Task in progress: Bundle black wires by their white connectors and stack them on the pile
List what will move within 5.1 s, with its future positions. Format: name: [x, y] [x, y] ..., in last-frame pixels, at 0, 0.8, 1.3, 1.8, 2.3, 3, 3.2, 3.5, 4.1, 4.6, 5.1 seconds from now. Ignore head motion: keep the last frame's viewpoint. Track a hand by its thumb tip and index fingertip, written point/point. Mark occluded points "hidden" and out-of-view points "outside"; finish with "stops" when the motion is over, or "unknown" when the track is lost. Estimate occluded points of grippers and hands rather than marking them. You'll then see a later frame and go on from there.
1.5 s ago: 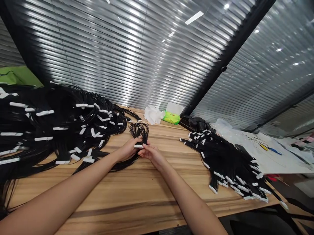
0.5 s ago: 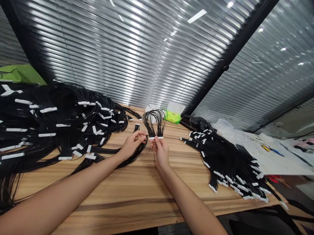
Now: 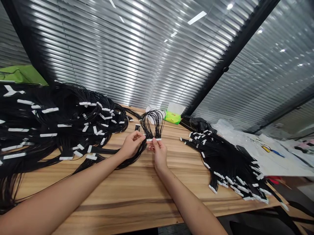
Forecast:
looped black wire harness with white connectors: [153, 125] [153, 126] [164, 123] [157, 124] [154, 125] [153, 125] [161, 125] [160, 124] [162, 124] [154, 125] [151, 125]
left hand: [146, 136]/[143, 138] [141, 133]/[139, 135] [142, 130]/[141, 135] [139, 132]/[143, 132] [145, 137]/[145, 138] [134, 131]/[132, 138] [131, 127]/[130, 134] [138, 130]/[140, 135] [145, 140]/[139, 145] [144, 137]/[146, 137] [144, 136]/[144, 137]
right hand: [153, 138]/[150, 141] [155, 138]/[152, 140] [162, 136]/[158, 139] [156, 138]/[152, 142] [153, 139]/[150, 142] [154, 139]/[150, 141] [159, 136]/[156, 139] [158, 137]/[155, 140] [160, 137]/[156, 139] [154, 139]/[151, 141] [151, 140]/[148, 141]

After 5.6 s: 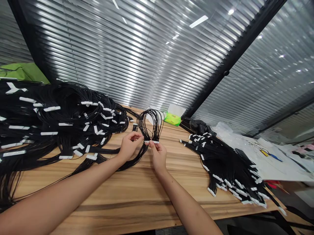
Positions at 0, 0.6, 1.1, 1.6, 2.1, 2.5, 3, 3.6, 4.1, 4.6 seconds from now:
looped black wire harness with white connectors: [152, 126] [162, 127] [161, 125] [161, 125] [159, 125] [156, 126] [155, 127] [153, 128] [153, 128] [151, 129]
left hand: [143, 137]/[142, 137] [136, 130]/[133, 139] [136, 128]/[139, 132] [143, 135]/[142, 140] [136, 129]/[136, 128] [140, 136]/[144, 137] [146, 138]/[146, 136] [146, 137]/[145, 135] [146, 137]/[146, 137] [146, 137]/[145, 140]
right hand: [151, 141]/[147, 142] [161, 137]/[158, 138] [159, 138]/[156, 139] [159, 138]/[156, 139] [158, 139]/[154, 140] [155, 140]/[151, 142] [154, 140]/[150, 142] stops

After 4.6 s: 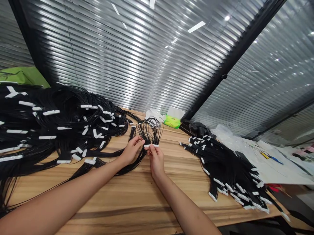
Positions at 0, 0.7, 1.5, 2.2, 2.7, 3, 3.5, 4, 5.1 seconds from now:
looped black wire harness with white connectors: [151, 133] [159, 129] [156, 130] [158, 129] [157, 129] [154, 130] stops
left hand: [146, 140]/[144, 143] [136, 132]/[137, 135] [134, 132]/[136, 132] [139, 142]/[138, 147] [140, 135]/[142, 135] [139, 134]/[141, 133] [140, 135]/[141, 135] [142, 138]/[142, 137] [146, 142]/[146, 141]
right hand: [151, 144]/[147, 146] [157, 142]/[154, 143] [156, 142]/[152, 145] [158, 142]/[154, 144] [157, 142]/[154, 144] [155, 143]/[151, 145] stops

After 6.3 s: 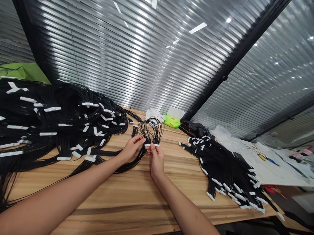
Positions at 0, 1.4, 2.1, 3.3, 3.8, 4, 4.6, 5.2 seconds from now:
left hand: [145, 139]/[145, 142] [140, 138]/[139, 130] [146, 141]/[148, 142] [146, 140]/[147, 140] [147, 141]/[147, 141] [146, 140]/[145, 142] [142, 135]/[141, 137] [138, 139]/[134, 128]

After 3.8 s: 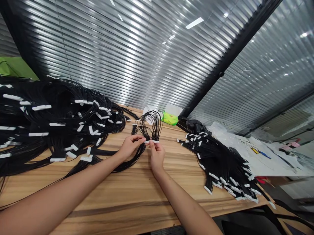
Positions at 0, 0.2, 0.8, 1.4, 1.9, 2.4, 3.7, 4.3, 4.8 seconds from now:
left hand: [145, 139]/[145, 139] [144, 138]/[144, 140] [140, 133]/[139, 135] [136, 137]/[131, 126] [141, 139]/[144, 139] [143, 139]/[145, 138] stops

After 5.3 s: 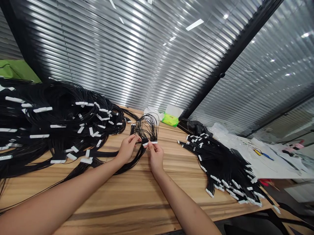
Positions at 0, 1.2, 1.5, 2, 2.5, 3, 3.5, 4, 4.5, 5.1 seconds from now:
left hand: [140, 137]/[142, 140] [140, 137]/[141, 133] [142, 138]/[144, 138] [144, 140]/[144, 139] [144, 140]/[145, 139] [143, 138]/[143, 138] [146, 140]/[144, 141] [141, 137]/[140, 139] [136, 139]/[132, 127] [142, 140]/[144, 140]
right hand: [149, 141]/[146, 145] [154, 141]/[151, 144] [154, 141]/[151, 144] [154, 141]/[150, 144] [151, 142]/[148, 144] [150, 142]/[146, 146] [150, 142]/[147, 145] [150, 142]/[146, 144] [153, 142]/[150, 145] [156, 141]/[151, 144]

